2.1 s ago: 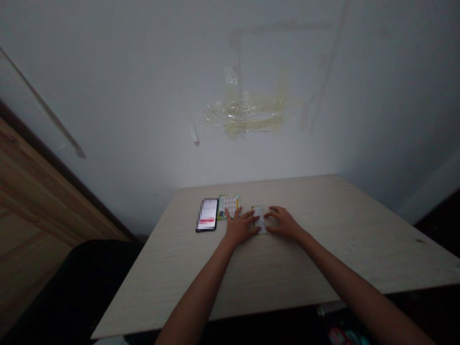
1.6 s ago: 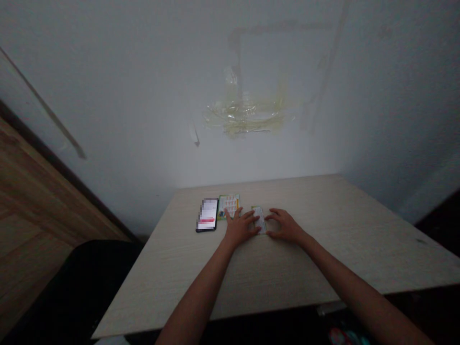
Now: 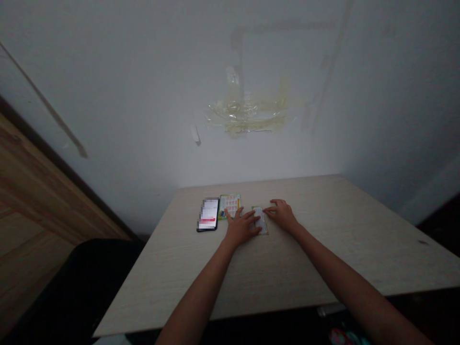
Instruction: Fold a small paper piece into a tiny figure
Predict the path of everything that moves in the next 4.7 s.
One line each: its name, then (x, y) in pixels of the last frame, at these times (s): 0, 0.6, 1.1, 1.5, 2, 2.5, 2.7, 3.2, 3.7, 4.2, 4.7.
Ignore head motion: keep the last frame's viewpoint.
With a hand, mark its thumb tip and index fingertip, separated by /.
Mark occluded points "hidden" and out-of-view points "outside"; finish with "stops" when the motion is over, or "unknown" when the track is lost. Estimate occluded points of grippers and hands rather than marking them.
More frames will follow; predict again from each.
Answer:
right hand: (266, 212)/(265, 210) (265, 207)/(263, 205) (266, 210)/(265, 210) (265, 213)/(264, 209) (267, 221)/(265, 212) (269, 230)/(266, 218) (270, 233)/(267, 219) (269, 233)/(267, 221) (270, 227)/(269, 226) (268, 218)/(266, 217) (265, 210)/(264, 209)

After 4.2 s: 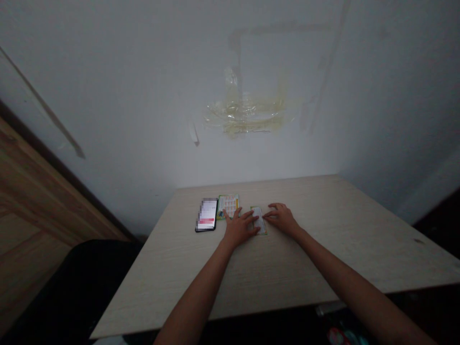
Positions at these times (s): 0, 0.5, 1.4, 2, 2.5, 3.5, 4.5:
right hand: (266, 218)/(264, 217) (264, 210)/(263, 209) (264, 209)/(262, 208) (264, 214)/(262, 209) (266, 223)/(264, 215) (269, 231)/(266, 222) (266, 215)/(264, 214)

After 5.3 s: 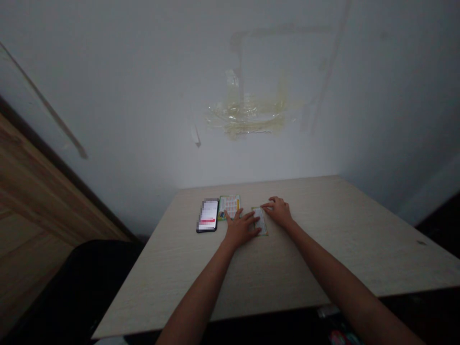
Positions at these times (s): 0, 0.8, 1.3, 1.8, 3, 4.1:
right hand: (264, 208)/(262, 206) (264, 211)/(264, 208) (265, 217)/(263, 209) (267, 227)/(264, 216) (272, 227)/(267, 226) (267, 210)/(263, 208)

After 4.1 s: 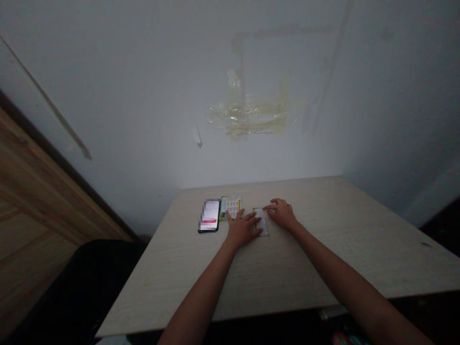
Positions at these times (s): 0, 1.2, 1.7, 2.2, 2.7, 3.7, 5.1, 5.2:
small printed paper piece: (261, 222) (257, 219) (257, 216) (257, 215) (257, 215) (254, 212) (258, 215) (259, 215)
left hand: (262, 231)/(262, 219) (256, 225)/(257, 216) (259, 229)/(257, 221) (258, 226)/(257, 222) (258, 225)/(256, 222) (257, 221)/(256, 219) (254, 223)/(256, 217) (252, 223)/(255, 217)
right hand: (269, 211)/(264, 208) (264, 233)/(260, 223) (265, 227)/(261, 223) (264, 225)/(261, 223) (263, 224)/(260, 223) (265, 220)/(262, 216) (269, 228)/(265, 213) (269, 231)/(265, 214)

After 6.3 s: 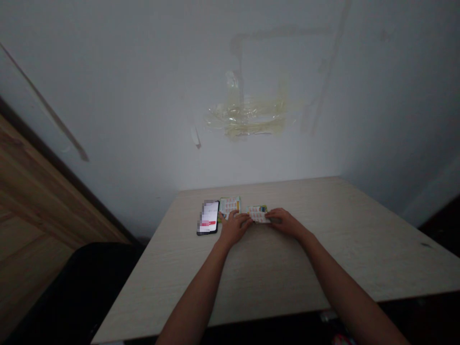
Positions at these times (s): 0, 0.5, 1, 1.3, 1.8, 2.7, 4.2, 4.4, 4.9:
right hand: (271, 225)/(265, 217) (270, 219)/(268, 221) (268, 218)/(271, 219) (269, 218)/(265, 213) (267, 225)/(263, 218) (267, 224)/(263, 220) (261, 216)/(262, 216) stops

